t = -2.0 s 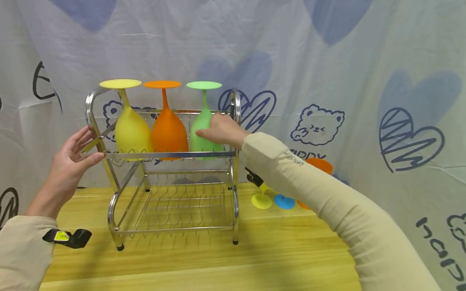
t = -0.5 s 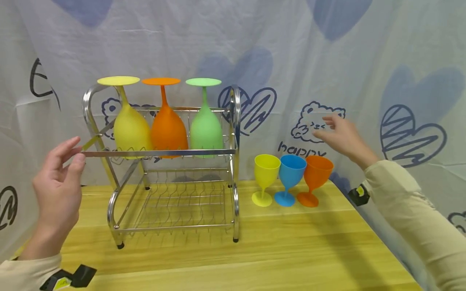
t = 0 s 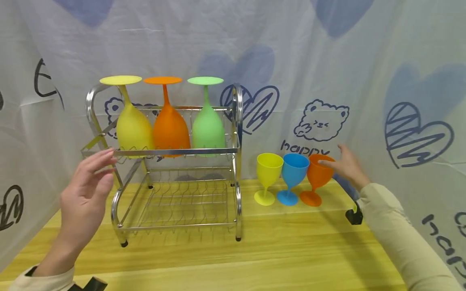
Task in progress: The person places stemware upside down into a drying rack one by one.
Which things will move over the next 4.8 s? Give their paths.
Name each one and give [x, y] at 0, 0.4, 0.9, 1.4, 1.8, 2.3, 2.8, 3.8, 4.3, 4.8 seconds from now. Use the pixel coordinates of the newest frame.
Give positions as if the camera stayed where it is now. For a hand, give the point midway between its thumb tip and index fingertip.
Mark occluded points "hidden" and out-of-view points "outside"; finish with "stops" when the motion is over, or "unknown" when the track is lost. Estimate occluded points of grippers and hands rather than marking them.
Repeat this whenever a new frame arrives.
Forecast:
orange plastic wine glass: [318, 175] [318, 175] [319, 174] [320, 174] [324, 177] [321, 179] [296, 192] [260, 214] [255, 219] [245, 203]
left hand: [120, 163] [163, 186] [181, 201] [185, 206] [178, 205] [178, 206] [192, 202] [243, 205] [245, 211] [220, 197]
right hand: [323, 152] [321, 159] [316, 168] [318, 168] [325, 169] [319, 172] [292, 182] [252, 208] [248, 214] [260, 216]

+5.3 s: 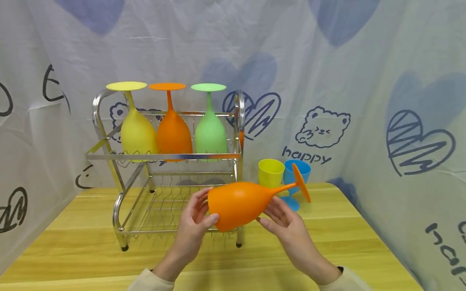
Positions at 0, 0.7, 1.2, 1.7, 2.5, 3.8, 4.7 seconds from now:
orange plastic wine glass: [245, 203] [245, 204] [252, 208] [252, 217] [226, 206] [166, 204] [152, 206]
left hand: [216, 198] [217, 198] [188, 209] [121, 200] [124, 201] [121, 204] [121, 204]
right hand: [258, 201] [252, 195] [258, 202] [255, 210] [229, 207] [167, 199] [154, 200]

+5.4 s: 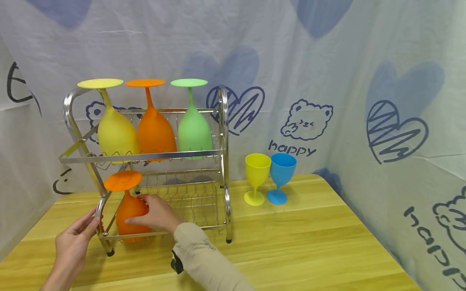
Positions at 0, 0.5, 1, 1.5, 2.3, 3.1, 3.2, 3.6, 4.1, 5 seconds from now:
blue plastic wine glass: [282, 173] [282, 173] [282, 173] [282, 173] [282, 173] [281, 173] [282, 172] [286, 172] [284, 174] [254, 199]
left hand: [103, 208] [104, 208] [101, 209] [104, 205] [153, 219] [166, 228] [168, 229] [174, 229] [181, 213] [217, 202]
right hand: [135, 207] [141, 200] [150, 197] [189, 195] [280, 159] [283, 166] [282, 166] [285, 168] [282, 169] [251, 195]

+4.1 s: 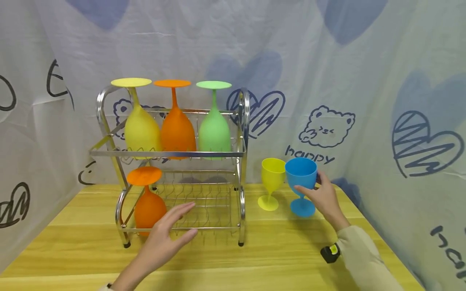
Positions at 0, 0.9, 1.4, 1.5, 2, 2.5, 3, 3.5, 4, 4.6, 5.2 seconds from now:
blue plastic wine glass: [301, 180] [271, 204] [256, 217] [255, 218] [254, 215] [246, 201] [249, 204] [251, 205] [251, 207] [246, 209] [234, 201]
left hand: [198, 212] [233, 204] [249, 210] [249, 210] [242, 207] [221, 194] [221, 196] [223, 198] [199, 205] [112, 192] [123, 198]
right hand: [299, 175] [267, 199] [252, 214] [251, 216] [252, 215] [262, 218] [259, 198] [257, 198] [256, 199] [250, 203] [237, 195]

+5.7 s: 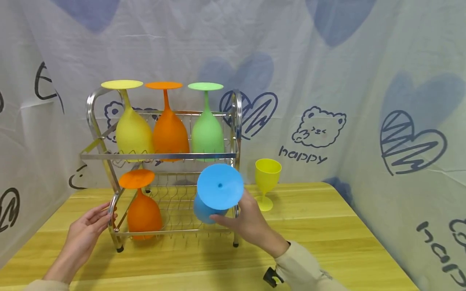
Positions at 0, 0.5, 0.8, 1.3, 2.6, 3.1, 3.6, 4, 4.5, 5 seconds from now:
blue plastic wine glass: [213, 199] [197, 203] [186, 207] [177, 204] [174, 209] stops
left hand: [117, 204] [117, 204] [117, 204] [117, 204] [117, 204] [119, 203] [115, 200] [123, 200] [150, 208] [164, 220]
right hand: [214, 194] [199, 201] [189, 205] [179, 199] [179, 199] [196, 195] [245, 180] [274, 172] [270, 175] [267, 176]

